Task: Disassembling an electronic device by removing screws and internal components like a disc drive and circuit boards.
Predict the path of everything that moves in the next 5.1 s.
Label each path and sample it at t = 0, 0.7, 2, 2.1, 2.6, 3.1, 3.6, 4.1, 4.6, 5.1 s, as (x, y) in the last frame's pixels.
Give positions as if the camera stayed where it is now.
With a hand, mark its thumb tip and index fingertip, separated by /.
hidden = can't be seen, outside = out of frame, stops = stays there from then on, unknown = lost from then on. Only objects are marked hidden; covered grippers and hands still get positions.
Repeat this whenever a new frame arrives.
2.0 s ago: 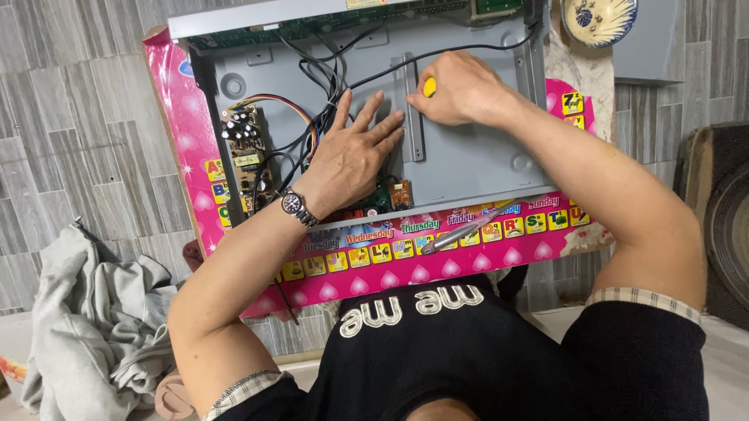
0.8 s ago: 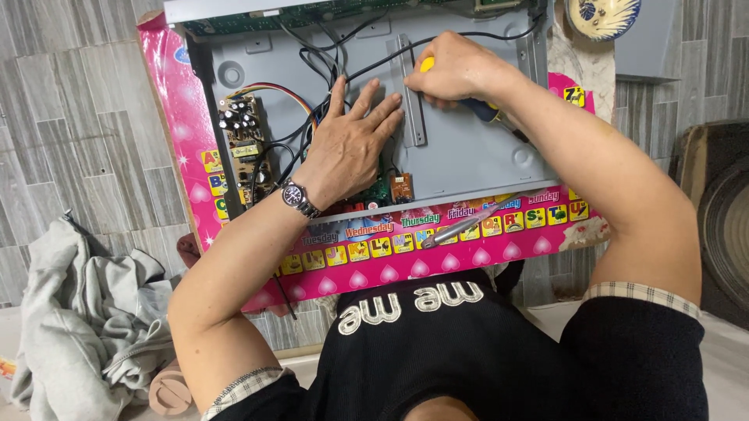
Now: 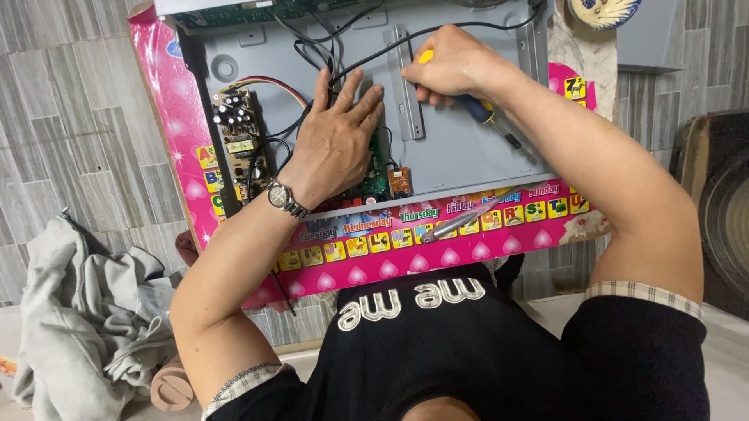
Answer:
left hand: (366, 137)/(379, 100) (366, 137)/(387, 100) (362, 140)/(386, 103) (363, 141)/(389, 104) (365, 140)/(388, 105) (361, 142)/(384, 105) (364, 142)/(386, 110) stops

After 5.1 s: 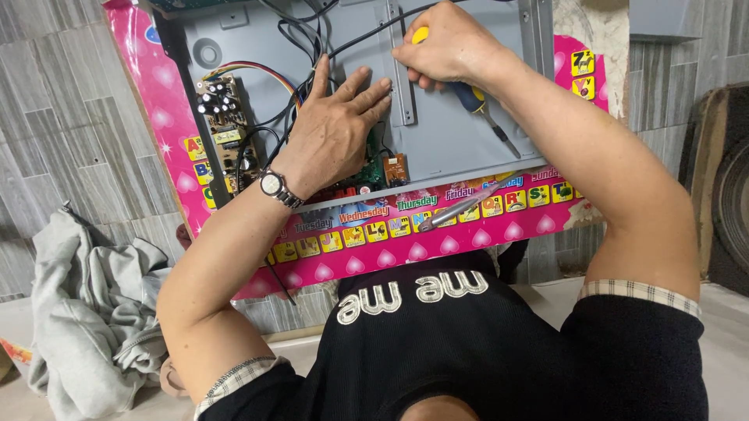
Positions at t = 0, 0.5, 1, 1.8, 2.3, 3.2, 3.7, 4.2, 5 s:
blue and yellow screwdriver: (469, 97) (468, 98) (519, 89) (672, 246) (735, 110) outside outside (510, 64) (412, 78)
left hand: (360, 131)/(386, 99) (359, 129)/(385, 98) (356, 130)/(384, 96) (354, 131)/(387, 96) (350, 131)/(387, 98) (352, 133)/(372, 109) (351, 132)/(374, 108) (356, 136)/(385, 115) (358, 139)/(383, 113)
right hand: (400, 53)/(406, 61) (399, 54)/(404, 62) (429, 46)/(444, 54) (500, 363)/(538, 303) (708, 68)/(707, 73) outside outside (485, 77)/(474, 70) (402, 99)/(400, 94)

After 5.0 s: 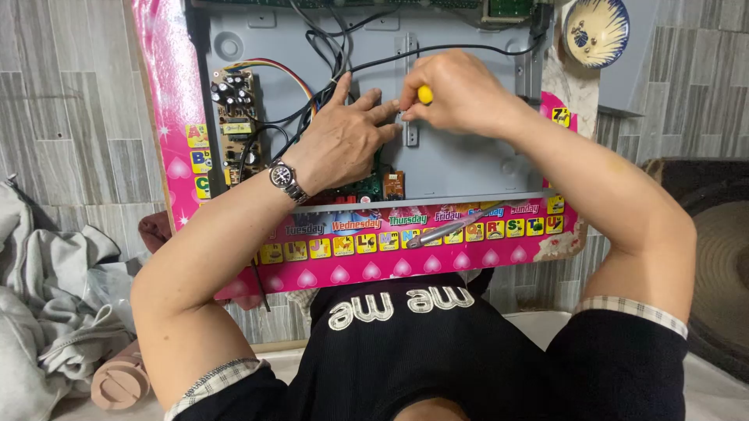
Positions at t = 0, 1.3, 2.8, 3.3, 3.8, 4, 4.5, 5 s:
blue and yellow screwdriver: (426, 95) (534, 163) (462, 79) (500, 99) (594, 141) (606, 157) (632, 290) (642, 295)
small screw: hidden hidden hidden hidden (522, 149) (501, 184) (460, 250) (466, 255)
left hand: (367, 145)/(393, 124) (365, 130)/(382, 115) (370, 119)/(395, 88) (369, 122)/(409, 90) (515, 163)/(530, 149) (532, 175)/(537, 170) (461, 253)/(455, 249) (464, 258)/(458, 255)
right hand: (414, 113)/(413, 108) (489, 143)/(488, 134) (455, 88)/(458, 82) (486, 107)/(490, 102) (525, 160)/(550, 73) (534, 173)/(563, 84) (747, 341)/(724, 326) outside

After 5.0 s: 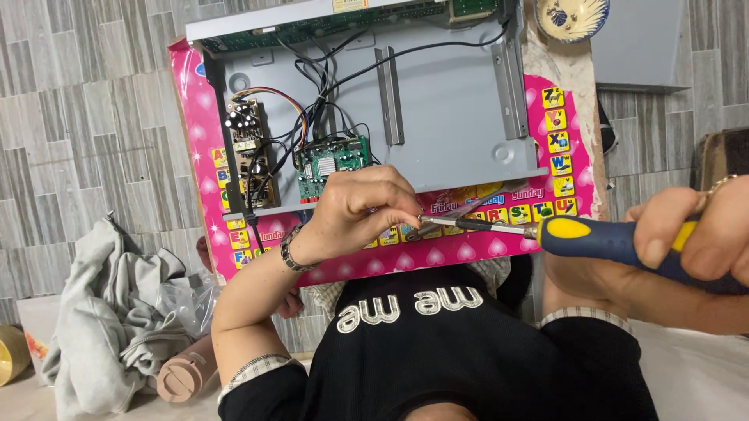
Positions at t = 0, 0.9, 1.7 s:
blue and yellow screwdriver: (591, 240) (519, 171) (568, 153)
small screw: (421, 219) (410, 128) (541, 91)
left hand: (420, 221)/(414, 219) (411, 127)/(407, 122) (478, 151)/(480, 143)
right hand: outside (538, 211)/(559, 168) (563, 174)/(580, 156)

